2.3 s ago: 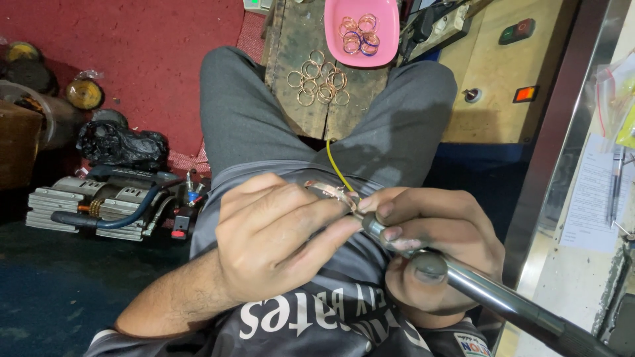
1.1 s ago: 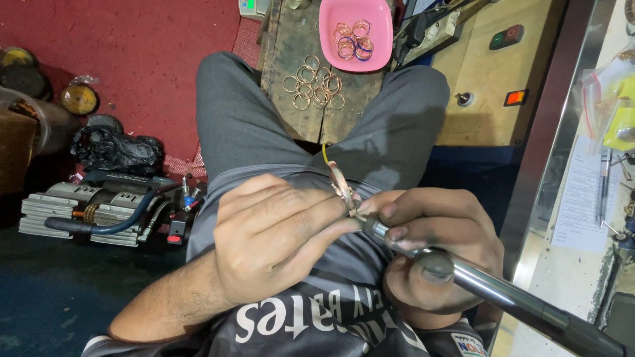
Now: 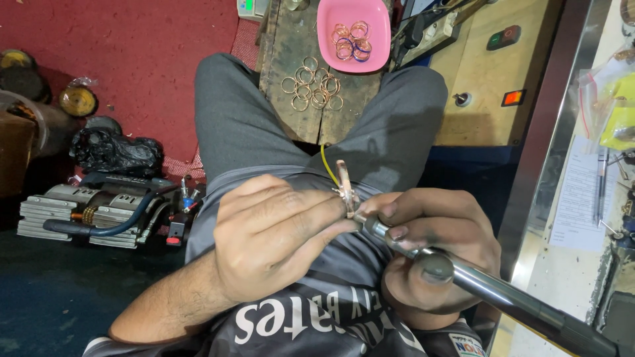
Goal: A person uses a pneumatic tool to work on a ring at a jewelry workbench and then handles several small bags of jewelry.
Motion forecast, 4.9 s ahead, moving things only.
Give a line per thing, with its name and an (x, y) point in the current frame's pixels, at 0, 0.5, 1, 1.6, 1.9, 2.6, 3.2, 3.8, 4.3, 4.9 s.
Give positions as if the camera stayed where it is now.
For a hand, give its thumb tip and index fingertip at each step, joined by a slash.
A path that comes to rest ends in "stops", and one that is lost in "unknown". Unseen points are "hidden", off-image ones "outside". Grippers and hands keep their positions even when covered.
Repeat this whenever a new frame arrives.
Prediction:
rose-gold ring: (345, 185) (344, 185) (341, 187) (340, 187) (335, 187) (332, 189) (327, 190) stops
silver pneumatic tool with yellow hose: (482, 285) (482, 284) (492, 296) (492, 304) (493, 297) (486, 292) stops
left hand: (358, 225)/(346, 210) (360, 223)/(347, 208) (354, 220)/(341, 207) (349, 219)/(340, 197) (358, 224)/(341, 205) (359, 221)/(343, 208) (356, 219)/(341, 209) stops
right hand: (414, 248)/(402, 240) (429, 254)/(398, 236) (427, 265)/(385, 237) (445, 289)/(398, 248) (440, 277)/(394, 241) (434, 263)/(395, 235) (424, 257)/(393, 235) (421, 258)/(395, 235) (425, 259)/(393, 236) (420, 254)/(394, 235)

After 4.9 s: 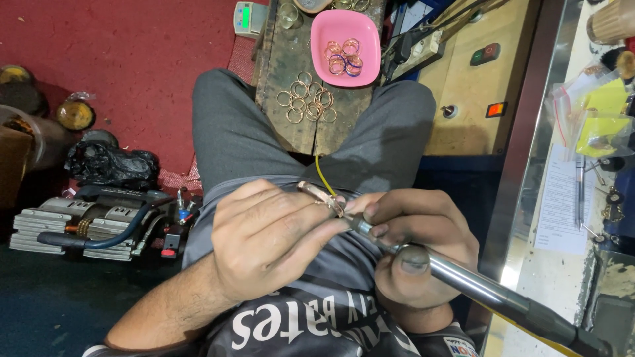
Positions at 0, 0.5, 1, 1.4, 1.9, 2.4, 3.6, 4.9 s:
rose-gold ring: (320, 195) (323, 194) (328, 193) (334, 190) (328, 183) (327, 181) (347, 198) (326, 204)
silver pneumatic tool with yellow hose: (468, 283) (468, 281) (469, 280) (473, 278) (507, 265) (531, 271) (518, 283) (483, 292)
left hand: (348, 221)/(332, 214) (350, 225)/(332, 210) (350, 224)/(337, 210) (351, 223)/(335, 210) (328, 210)/(323, 202) (322, 203)/(323, 198) (353, 231)/(346, 219) (350, 220)/(337, 216)
right hand: (406, 251)/(384, 237) (407, 251)/(383, 240) (410, 252)/(385, 240) (418, 248)/(383, 234) (506, 246)/(491, 216) (528, 271)/(522, 222) (468, 273)/(410, 239) (420, 262)/(383, 240)

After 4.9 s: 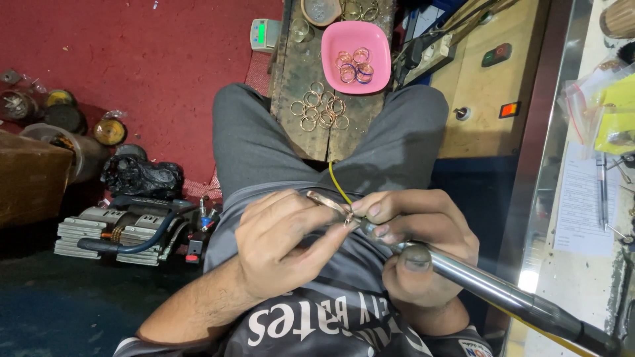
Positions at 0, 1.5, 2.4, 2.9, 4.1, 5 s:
silver pneumatic tool with yellow hose: (478, 284) (333, 140) (298, 157) (242, 162) (210, 164) (207, 162)
left hand: (354, 218)/(341, 215) (318, 173)/(310, 168) (284, 183)/(295, 160) (223, 149)/(232, 137) (201, 143)/(207, 154) (205, 142)/(204, 154)
right hand: (414, 254)/(386, 237) (302, 150)/(299, 137) (278, 160)/(266, 146) (238, 174)/(228, 135) (330, 254)/(323, 226) (339, 238)/(333, 212)

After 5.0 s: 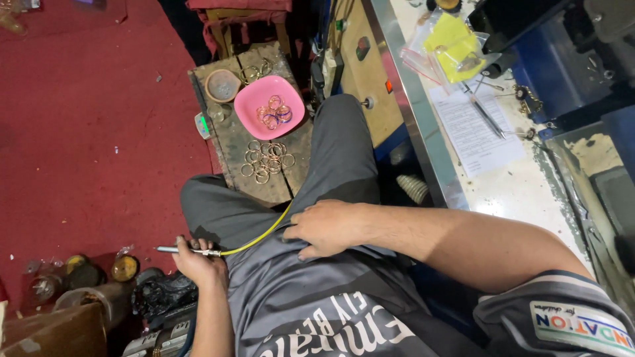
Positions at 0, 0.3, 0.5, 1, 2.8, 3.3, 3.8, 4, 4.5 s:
right hand: (297, 257)/(289, 238) (300, 255)/(290, 236) (300, 258)/(287, 238) (385, 127)/(348, 96) unknown

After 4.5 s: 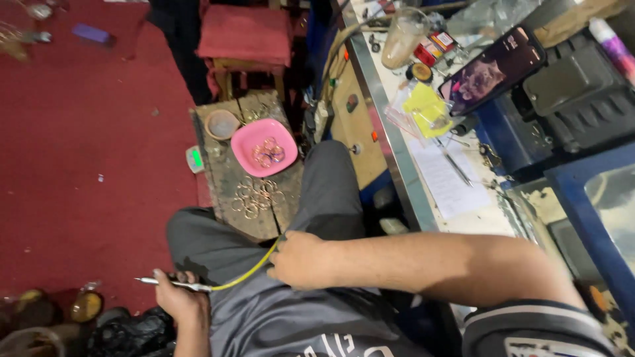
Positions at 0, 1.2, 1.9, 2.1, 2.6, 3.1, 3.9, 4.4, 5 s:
silver pneumatic tool with yellow hose: (175, 284) (177, 276) (188, 273) (240, 270) (273, 259) (249, 262) stops
zip bag with yellow note: (434, 120) (453, 108) (399, 180) (343, 214) (326, 232) (300, 230) (290, 225) stops
zip bag with gold bracelet and yellow note: (422, 99) (422, 99) (422, 99) (422, 99) (422, 99) (422, 99) (422, 99) (419, 110) (419, 114)
left hand: (156, 271)/(169, 281) (166, 261)/(176, 269) (177, 253)/(184, 251) (249, 248)/(243, 221) (296, 251)/(299, 239) (279, 252)/(270, 251) (270, 247)/(256, 244) stops
right hand: (286, 280)/(280, 275) (468, 119)/(466, 115) (431, 175)/(413, 156) (376, 210)/(358, 186) (353, 223)/(337, 211) (378, 166)/(376, 147) (409, 129)/(428, 107) (414, 132)/(426, 114) (412, 139)/(425, 127)

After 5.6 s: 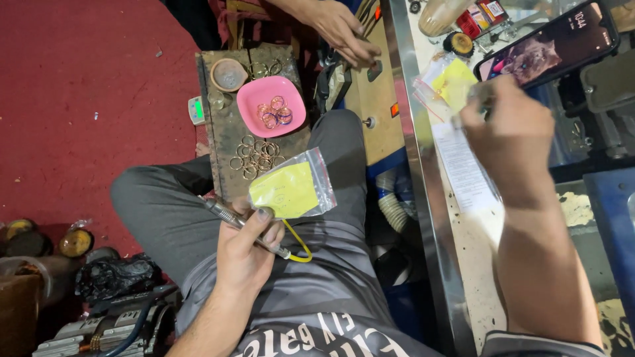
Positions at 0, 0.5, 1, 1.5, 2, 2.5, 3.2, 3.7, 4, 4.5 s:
silver pneumatic tool with yellow hose: (247, 229) (257, 233) (243, 225) (253, 225) (286, 199) (279, 206) (281, 213) (279, 212) (272, 210) (268, 209)
zip bag with yellow note: (291, 188) (309, 209) (270, 185) (290, 174) (297, 166) (285, 174) (289, 186) (286, 185) (279, 184) (271, 182)
zip bag with gold bracelet and yellow note: (458, 91) (363, 147) (354, 156) (350, 155) (341, 161) (335, 173) (336, 178) (335, 177) (326, 177) (320, 173)
left hand: (268, 214)/(251, 213) (279, 229)/(288, 219) (247, 203)/(235, 210) (271, 197)/(264, 196) (309, 182)/(300, 177) (313, 188)/(296, 178) (315, 197)/(302, 186) (314, 197)/(299, 186) (302, 199)/(298, 179) (293, 195)/(286, 182)
right hand: (475, 104)/(477, 99) (410, 135)/(406, 141) (393, 203)/(403, 193) (374, 190)/(389, 183) (373, 169)/(385, 151) (376, 177)/(386, 153) (378, 170)/(390, 147) (377, 171)/(389, 146) (408, 115)/(410, 88) (435, 109)/(442, 86)

